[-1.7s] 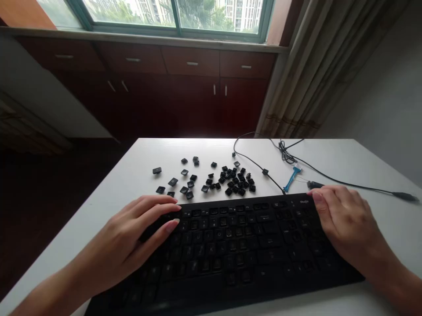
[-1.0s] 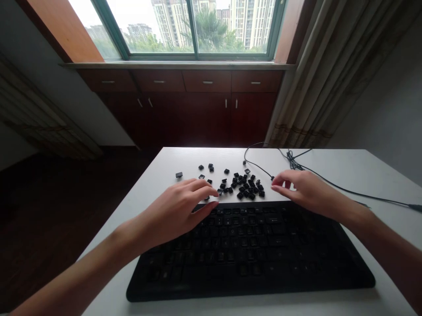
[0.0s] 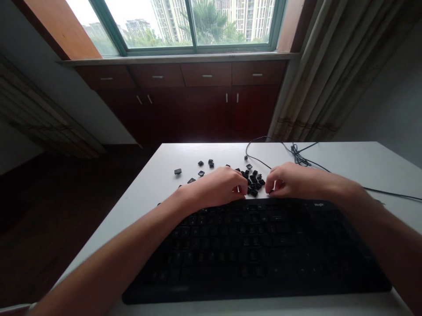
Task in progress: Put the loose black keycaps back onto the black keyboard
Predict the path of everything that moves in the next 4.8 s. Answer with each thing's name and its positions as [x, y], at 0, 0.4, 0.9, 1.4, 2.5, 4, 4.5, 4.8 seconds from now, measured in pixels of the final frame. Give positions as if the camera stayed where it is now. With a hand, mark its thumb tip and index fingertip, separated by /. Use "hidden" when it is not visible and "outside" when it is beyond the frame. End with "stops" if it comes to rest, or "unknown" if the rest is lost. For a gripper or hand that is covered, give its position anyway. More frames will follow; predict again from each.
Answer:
black keycap: [271, 192] [275, 184] [270, 177] [266, 178] [269, 178] [345, 234] stops
left hand: [243, 195]/[246, 199] [245, 192]/[249, 196] [245, 188]/[249, 190] [246, 190]/[250, 187] [246, 182]/[244, 185] [245, 189]/[246, 190] stops
right hand: [272, 196]/[269, 196] [276, 190]/[271, 187] [271, 181]/[266, 180] [270, 181]/[262, 177] [273, 183]/[264, 182] [371, 251]/[347, 239] [366, 252]/[347, 244] [367, 249]/[346, 239]

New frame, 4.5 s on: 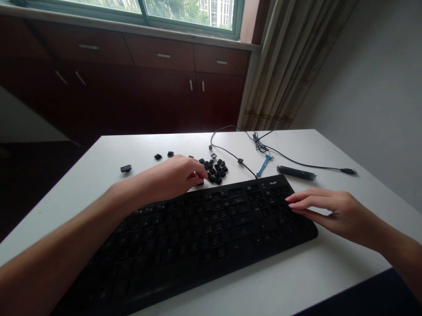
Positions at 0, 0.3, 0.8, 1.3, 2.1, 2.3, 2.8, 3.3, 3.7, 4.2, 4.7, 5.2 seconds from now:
black keycap: hidden hidden hidden hidden [217, 189] [219, 191] [221, 190] [221, 210] [220, 215] stops
left hand: [204, 179]/[208, 181] [203, 179]/[207, 182] [204, 176]/[207, 179] [209, 175]/[215, 171] [216, 191]/[221, 179] [218, 197]/[223, 180] [218, 194]/[225, 188] [214, 184]/[217, 184] [212, 184]/[214, 184] [211, 184]/[213, 184] [209, 184]/[211, 183] [208, 181]/[209, 181]
right hand: [303, 215]/[291, 212] [304, 212]/[290, 208] [297, 178]/[289, 182] [270, 176]/[272, 174] [229, 203]/[215, 188] [228, 199]/[216, 188] [228, 210]/[222, 201] [231, 220]/[218, 215] [234, 222]/[221, 219] [234, 223]/[221, 222] [235, 220]/[222, 218] [228, 188]/[222, 191]

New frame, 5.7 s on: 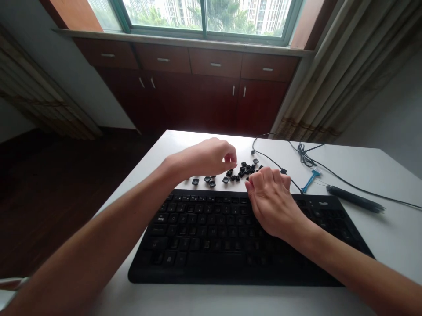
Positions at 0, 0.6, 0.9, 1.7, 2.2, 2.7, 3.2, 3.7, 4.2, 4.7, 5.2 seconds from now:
left hand: [234, 167]/[234, 167] [223, 169]/[223, 169] [239, 172]/[240, 169] [248, 178]/[251, 176] [247, 179]/[250, 176] [247, 181]/[248, 177] [242, 180]/[248, 178] [244, 180]/[247, 179] [244, 179]/[251, 179] [256, 175]/[255, 169] [253, 171]/[255, 170]
right hand: [252, 188]/[252, 192] [252, 176]/[254, 176] [269, 167]/[265, 167] [266, 167]/[261, 165] [261, 166]/[257, 167] [260, 167]/[259, 168] [264, 175]/[257, 173] [261, 180]/[256, 175] [264, 174]/[258, 170] [261, 170]/[251, 159] [258, 171]/[254, 164]

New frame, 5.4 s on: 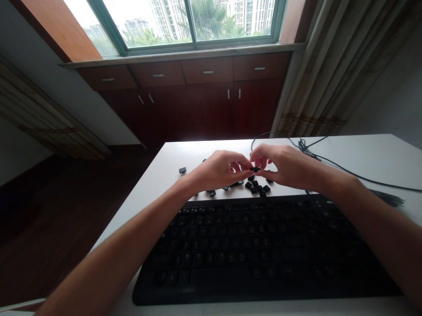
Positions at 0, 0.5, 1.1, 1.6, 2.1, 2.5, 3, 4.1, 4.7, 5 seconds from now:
black keycap: [255, 169] [249, 169] [246, 172] [241, 189] [236, 207] [235, 207] [235, 207] [237, 208] [234, 210] hidden
left hand: [253, 175]/[254, 172] [253, 166]/[249, 163] [243, 179]/[245, 169] [230, 200]/[234, 189] [223, 213]/[226, 207] [223, 214]/[226, 206] [221, 214]/[225, 205] [199, 220]/[203, 216] stops
right hand: [257, 174]/[253, 164] [254, 172]/[246, 163] [250, 177]/[242, 174] [244, 193]/[243, 191] [240, 212]/[238, 211] [237, 211]/[237, 211] [239, 211]/[235, 210] [247, 213]/[237, 210] [243, 216]/[237, 212] [220, 178]/[234, 189]

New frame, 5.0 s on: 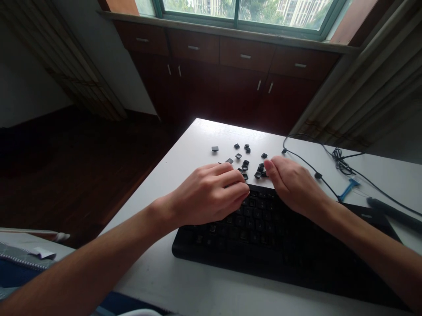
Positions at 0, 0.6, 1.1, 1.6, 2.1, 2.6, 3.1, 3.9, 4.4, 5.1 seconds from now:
black keycap: [248, 151] [248, 151] [248, 151] [248, 151] [248, 151] [248, 151] [256, 149] [301, 156] [280, 192] [249, 209]
black keycap: [247, 147] [247, 147] [247, 147] [247, 147] [247, 147] [247, 148] [246, 149] [253, 142] [231, 143] [239, 155]
left hand: [244, 195]/[246, 193] [254, 219]/[231, 220] [231, 177]/[233, 175] [239, 147]/[242, 137] [246, 149]/[250, 143] [248, 151]/[251, 150] [246, 151]/[250, 152] [250, 142]/[258, 140] [227, 143]/[235, 140] [235, 153]/[243, 152]
right hand: [264, 162]/[271, 176] [246, 162]/[249, 170] [276, 149]/[281, 157] [295, 167]/[289, 163] [287, 168]/[283, 161] [274, 161]/[270, 157] [255, 149]/[253, 151] [306, 158]/[296, 156] [287, 189]/[272, 184] [252, 221]/[245, 201]

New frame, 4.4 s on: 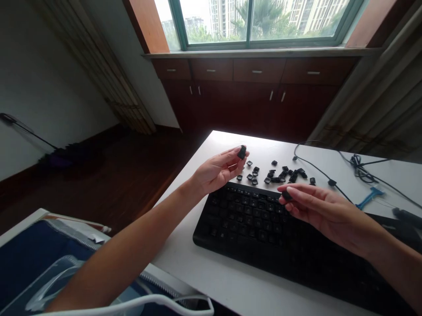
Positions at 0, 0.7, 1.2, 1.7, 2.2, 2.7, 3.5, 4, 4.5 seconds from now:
black keycap: [286, 195] [256, 209] [223, 221] [226, 224] [223, 224] [222, 227] hidden hidden hidden
black keycap: [242, 152] [248, 162] [245, 159] [247, 162] [249, 164] [249, 164] [225, 141] [221, 142] [227, 143]
left hand: [238, 152]/[244, 149] [244, 160]/[251, 159] [242, 158]/[247, 156] [244, 161]/[250, 159] [245, 162]/[251, 161] [246, 163]/[251, 161] [220, 139]/[228, 136] [217, 140]/[225, 135] [222, 141]/[231, 136]
right hand: [290, 192]/[279, 188] [258, 218]/[254, 202] [228, 220]/[223, 219] [228, 223]/[227, 226] [229, 230]/[219, 226] [231, 230]/[224, 228] [211, 190]/[217, 197] [211, 191]/[214, 194] [219, 183]/[228, 189]

